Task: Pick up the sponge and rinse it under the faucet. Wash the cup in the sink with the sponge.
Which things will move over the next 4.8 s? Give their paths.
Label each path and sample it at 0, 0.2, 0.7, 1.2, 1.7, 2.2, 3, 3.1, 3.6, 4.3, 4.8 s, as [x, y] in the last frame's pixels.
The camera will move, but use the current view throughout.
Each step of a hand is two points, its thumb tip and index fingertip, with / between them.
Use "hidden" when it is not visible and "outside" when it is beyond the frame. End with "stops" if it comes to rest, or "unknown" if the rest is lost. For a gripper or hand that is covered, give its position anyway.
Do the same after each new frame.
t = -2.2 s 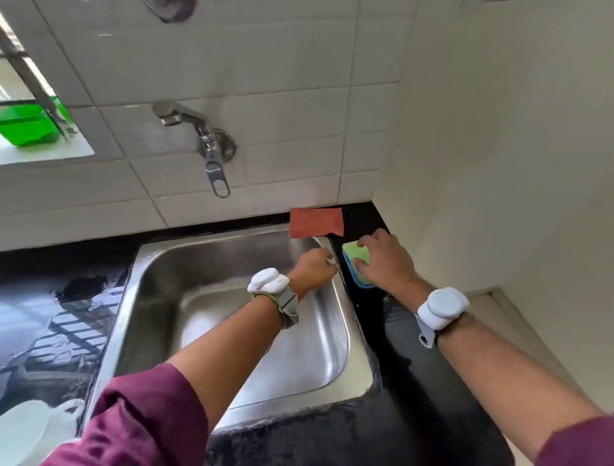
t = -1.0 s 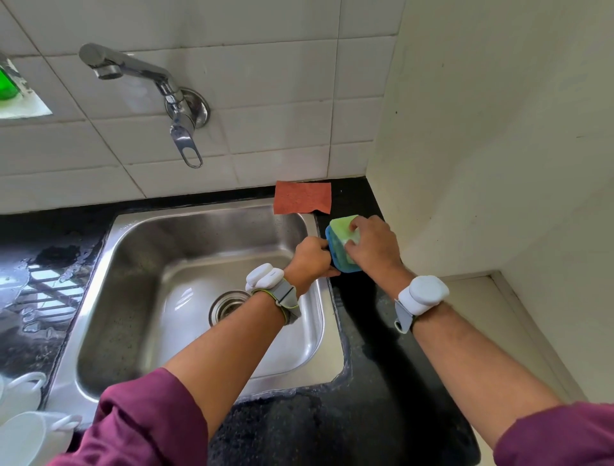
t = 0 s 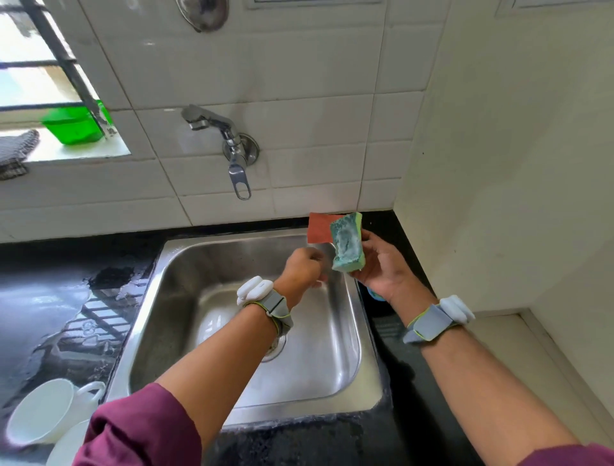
green and yellow sponge: [347, 242] [320, 243] [248, 188] [221, 161] [219, 167] [231, 186] [235, 236] [230, 250] [159, 335] [84, 347] [79, 346]
small white cup: [50, 411] [50, 411] [50, 411] [50, 411] [50, 411] [50, 411] [50, 411] [50, 411] [79, 399] [115, 385] [114, 384]
left hand: [318, 267]/[326, 260] [277, 247]/[286, 242] [241, 202]/[243, 191] [243, 202]/[252, 193] [239, 204]/[242, 181] [223, 206]/[237, 185] [199, 239]/[205, 230] [195, 250]/[200, 240] [134, 314]/[144, 304] [73, 365]/[80, 368] [69, 365]/[75, 368]
right hand: [358, 243]/[349, 230] [326, 229]/[311, 231] [238, 185]/[235, 179] [214, 163]/[210, 159] [212, 170]/[210, 167] [222, 188]/[222, 183] [236, 237]/[236, 226] [230, 250]/[225, 225] [163, 334]/[143, 344] [75, 376]/[89, 369] [77, 380]/[89, 361]

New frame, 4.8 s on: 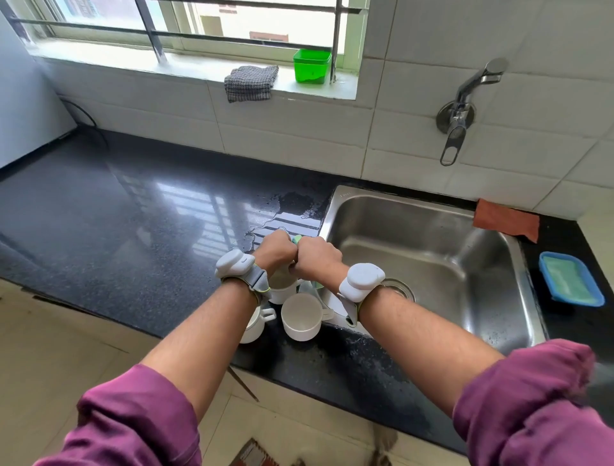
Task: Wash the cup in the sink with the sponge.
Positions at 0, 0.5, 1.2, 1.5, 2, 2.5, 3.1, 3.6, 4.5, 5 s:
green and yellow sponge: [297, 240] [360, 227] [454, 236] [483, 196] [480, 209] [477, 222] [475, 204] hidden hidden [465, 208]
small white cup: [281, 283] [334, 232] [435, 206] [445, 210] [457, 212] [467, 209] [463, 217] [475, 212] [479, 218] [455, 223]
left hand: [288, 251]/[290, 256] [335, 199]/[331, 209] [414, 189]/[415, 202] [425, 188]/[425, 203] [438, 190]/[442, 208] [447, 188]/[446, 201] [436, 195]/[442, 207] [450, 192]/[452, 206] [457, 195]/[455, 209] [428, 185]/[431, 210]
right hand: [293, 264]/[299, 255] [354, 226]/[353, 232] [440, 219]/[438, 217] [487, 209]/[491, 180] [468, 234]/[445, 206] [467, 217]/[462, 208] [481, 214]/[477, 201] [470, 228]/[465, 218] [474, 239]/[458, 236] [483, 234]/[465, 210]

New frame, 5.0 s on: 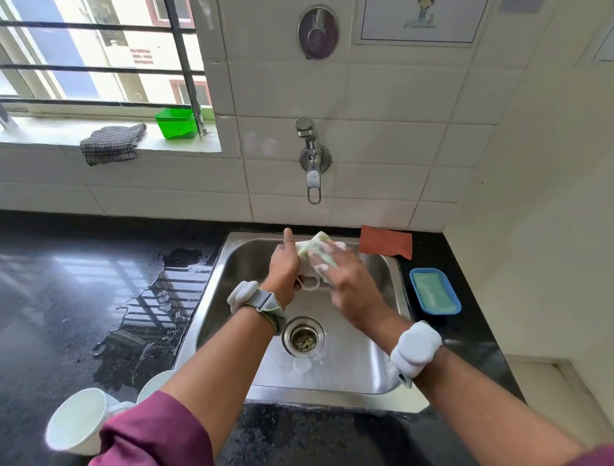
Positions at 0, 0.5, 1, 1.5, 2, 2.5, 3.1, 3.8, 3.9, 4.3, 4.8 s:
green and yellow sponge: [316, 249] [307, 253] [317, 249] [347, 243] [336, 242] [328, 258] [323, 259] [326, 255] [316, 249] hidden hidden
small white cup: [308, 266] [308, 272] [316, 273] [318, 251] [319, 260] [306, 256] [306, 262] [302, 257] [304, 258] [325, 255] [309, 268]
left hand: [288, 229]/[302, 250] [286, 232]/[303, 254] [293, 231]/[316, 251] [293, 238]/[317, 245] [311, 242]/[322, 249] [290, 249]/[326, 256] [293, 254]/[326, 263] [284, 241]/[304, 245] [288, 238]/[312, 244] [317, 243]/[322, 242] [302, 246]/[313, 251]
right hand: [335, 272]/[317, 251] [325, 272]/[308, 253] [328, 259]/[312, 245] [335, 253]/[336, 235] [333, 247]/[329, 237] [335, 277]/[327, 252] [329, 277]/[323, 254] [335, 273]/[327, 247] [330, 269]/[317, 248] [320, 277]/[314, 265] [313, 283]/[305, 279]

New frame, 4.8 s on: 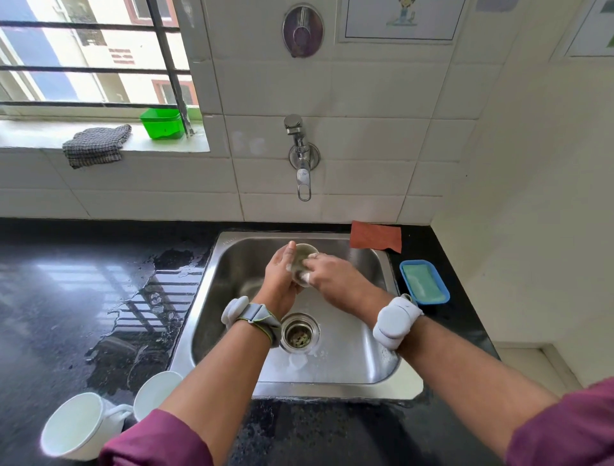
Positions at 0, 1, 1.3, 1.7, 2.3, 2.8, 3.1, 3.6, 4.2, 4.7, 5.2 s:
green and yellow sponge: hidden [330, 264] hidden hidden hidden hidden hidden hidden hidden hidden [325, 296]
small white cup: [302, 263] [315, 281] [319, 298] [324, 328] [323, 341] stops
small white cup: [156, 395] [156, 395] [156, 395] [156, 395] [156, 395] [156, 395] [156, 395] [156, 395] [172, 396] [240, 304] [288, 282]
left hand: [295, 242]/[306, 247] [306, 259]/[315, 273] [313, 277]/[320, 293] [320, 314]/[321, 318] [314, 324]/[312, 329] [300, 303]/[303, 306] [255, 300]/[260, 302] [181, 323]/[187, 329] [188, 328]/[185, 339] [231, 280]/[247, 288] [282, 275]/[290, 268]
right hand: [307, 278]/[299, 275] [326, 274]/[324, 272] [327, 288]/[328, 289] [332, 315]/[334, 316] [334, 329]/[335, 329] [307, 311]/[310, 313] [261, 315]/[263, 316] [173, 376]/[186, 367] [194, 359]/[193, 348] [266, 293]/[265, 298] [305, 275]/[311, 284]

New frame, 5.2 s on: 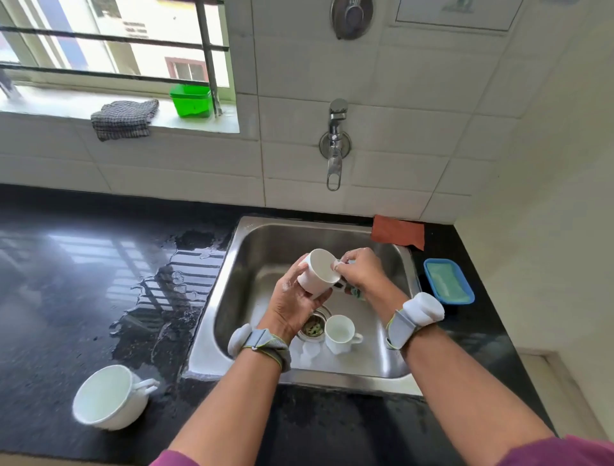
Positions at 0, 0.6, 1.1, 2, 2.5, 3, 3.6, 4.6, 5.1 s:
green and yellow sponge: [352, 288] [325, 260] [323, 280] [314, 280] [316, 278] [298, 254] [296, 251] [313, 247] [333, 251]
small white cup: [319, 271] [319, 271] [307, 272] [301, 269] [300, 268] [296, 275] [295, 275] [311, 275] [299, 262]
left hand: [312, 264]/[319, 257] [309, 250]/[331, 261] [303, 253]/[315, 259] [291, 246]/[306, 256] [290, 248]/[301, 255] [278, 249]/[321, 258] [276, 243]/[312, 256] [313, 253]/[322, 260] [286, 242]/[309, 253]
right hand: [332, 265]/[339, 275] [335, 278]/[320, 261] [317, 280]/[310, 276] [317, 288]/[305, 271] [324, 288]/[312, 266] [303, 272]/[297, 254] [302, 273]/[292, 256] [325, 257]/[309, 238] [331, 264]/[330, 243]

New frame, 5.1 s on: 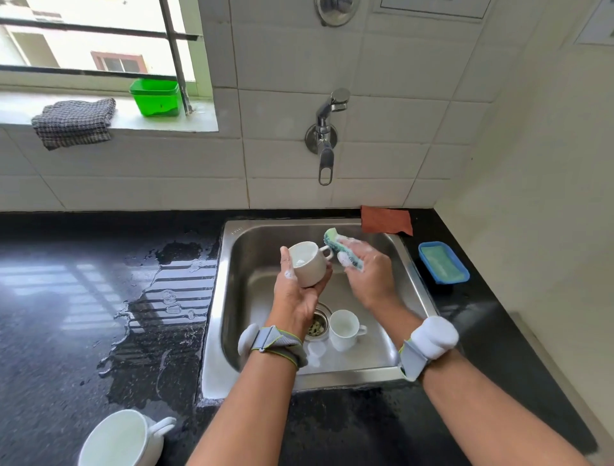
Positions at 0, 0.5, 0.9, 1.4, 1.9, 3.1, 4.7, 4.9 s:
green and yellow sponge: [342, 248] [328, 263] [331, 267] [322, 259] [323, 252] [329, 246] hidden hidden
small white cup: [307, 263] [304, 261] [302, 263] [318, 265] [314, 269] [299, 274] hidden [304, 343]
left hand: [290, 244]/[311, 252] [305, 251]/[316, 254] [309, 255]/[304, 254] [313, 248]/[317, 245] [306, 249]/[309, 246] [298, 281]/[297, 265] unknown
right hand: [341, 261]/[337, 240] [333, 277]/[326, 253] [335, 284]/[327, 254] [324, 276]/[316, 271] [331, 265]/[322, 241] [342, 253]/[321, 236] [315, 314]/[313, 316] [317, 312]/[314, 316]

